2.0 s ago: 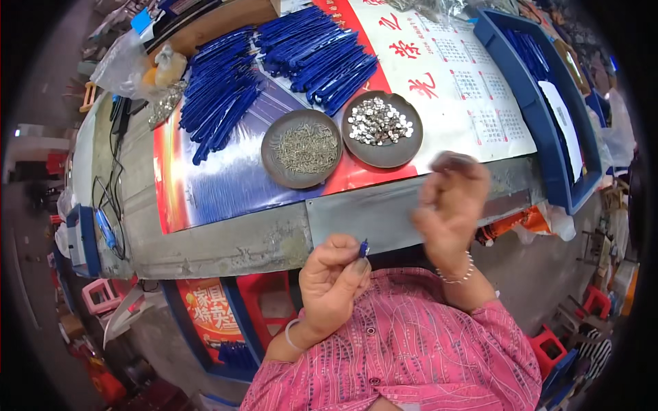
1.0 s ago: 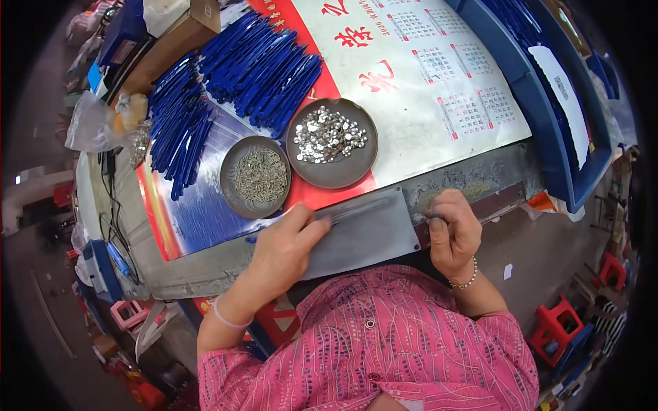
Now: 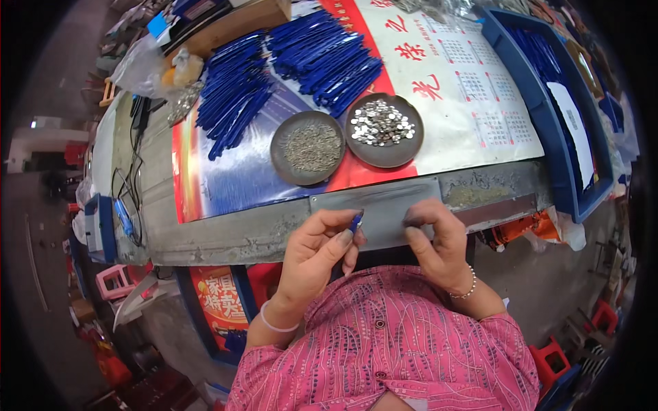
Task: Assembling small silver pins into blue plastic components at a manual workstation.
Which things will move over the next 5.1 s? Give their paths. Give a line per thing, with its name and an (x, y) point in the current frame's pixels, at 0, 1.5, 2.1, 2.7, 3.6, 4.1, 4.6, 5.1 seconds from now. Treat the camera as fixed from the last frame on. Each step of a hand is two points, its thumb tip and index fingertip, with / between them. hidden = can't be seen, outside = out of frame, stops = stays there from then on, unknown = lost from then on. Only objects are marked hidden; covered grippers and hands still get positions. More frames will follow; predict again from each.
blue plastic eyeglass temple arm: (355, 224) (376, 250) (366, 251) (367, 248) (359, 247) (364, 244) (266, 278) (230, 342)
left hand: (347, 237)/(355, 215) (366, 265)/(364, 246) (360, 269)/(355, 249) (359, 262)/(355, 243) (353, 264)/(349, 246) (353, 259)/(347, 244) (267, 291)/(264, 282) (235, 338)/(233, 337)
right hand: (410, 229)/(413, 223) (368, 248)/(379, 246) (363, 247)/(371, 246) (367, 240)/(370, 242) (357, 250)/(363, 246) (367, 241)/(364, 233) (312, 241)/(309, 241) (285, 286)/(296, 280)

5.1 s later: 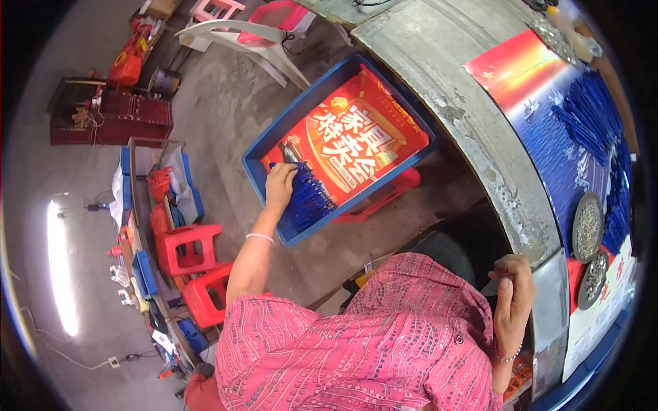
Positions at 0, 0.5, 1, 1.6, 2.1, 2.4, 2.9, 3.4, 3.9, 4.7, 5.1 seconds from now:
blue plastic eyeglass temple arm: hidden hidden (588, 146) (591, 184) (550, 296) (549, 289) (546, 276) (535, 275) (545, 280) (541, 322) (537, 326)
small silver pin: hidden hidden hidden hidden hidden hidden hidden hidden (605, 238) (560, 316) (550, 321)
left hand: (295, 171)/(295, 167) (355, 146)/(359, 138) (578, 160)/(587, 153) (583, 183)/(587, 176) (533, 294)/(538, 286) (543, 294)/(550, 283) (547, 276)/(549, 272) (548, 256)/(549, 263) (541, 283)/(544, 276) (532, 317)/(549, 317) (526, 323)/(545, 320)
right hand: (508, 273)/(502, 271) (532, 304)/(532, 301) (555, 348)/(556, 341) (552, 337)/(555, 334) (557, 303)/(564, 293) (562, 300)/(567, 290) (587, 245)/(593, 238) (591, 235)/(595, 237) (607, 240)/(603, 248) (563, 323)/(566, 313) (551, 328)/(554, 319)

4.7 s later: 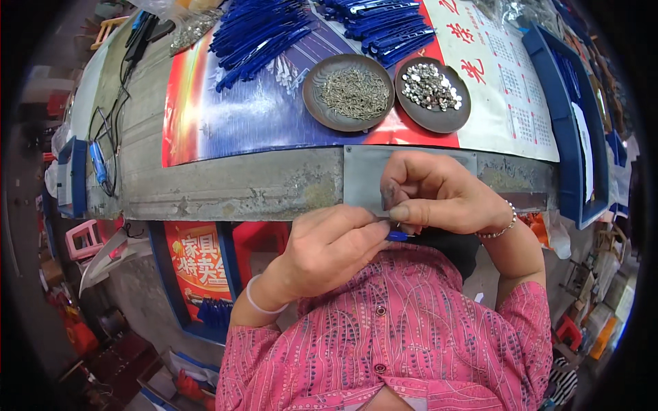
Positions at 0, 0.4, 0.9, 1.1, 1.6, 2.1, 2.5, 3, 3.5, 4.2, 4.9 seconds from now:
blue plastic eyeglass temple arm: (389, 235) (389, 243) (346, 235) (347, 236) (360, 228) (372, 221) (381, 215) (380, 209) (396, 196) (410, 204) (409, 214)
small silver pin: (386, 218) (384, 232) (383, 236) hidden hidden hidden hidden hidden hidden hidden hidden
left hand: (379, 240)/(382, 228) (381, 251)/(377, 238) (371, 253)/(371, 239) (369, 255)/(370, 241) (377, 261)/(375, 246) (372, 220)/(385, 201) (373, 222)/(379, 205) (372, 219)/(378, 202) (391, 211)/(393, 185) (400, 225)/(407, 194) (397, 228)/(403, 210)
right hand: (397, 217)/(396, 199) (393, 237)/(390, 221) (391, 241)/(391, 227) (392, 247)/(389, 233) (399, 260)/(391, 248) (420, 211)/(412, 195) (443, 135)/(442, 109) (440, 143)/(446, 134) (407, 216)/(415, 207) (408, 219)/(421, 210) (408, 219)/(419, 204)

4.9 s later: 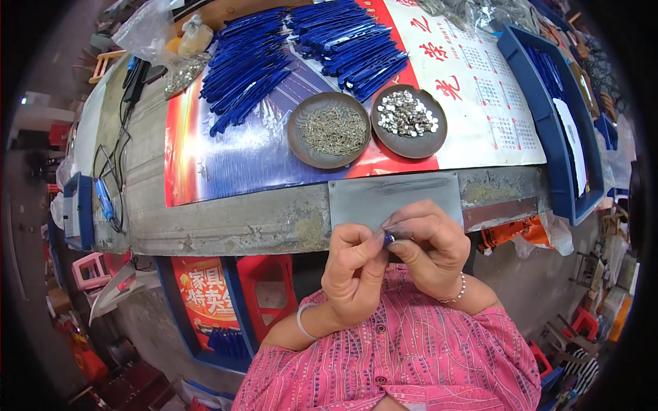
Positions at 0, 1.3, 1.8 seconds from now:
blue plastic eyeglass temple arm: (388, 239) (405, 244) (379, 243)
small silver metal cap: (393, 237) (411, 243) (384, 244)
left hand: (380, 252)/(380, 236) (397, 262)/(405, 245) (375, 259)/(368, 243)
right hand: (386, 244)/(396, 229) (434, 194)/(457, 175) (392, 223)/(417, 184)

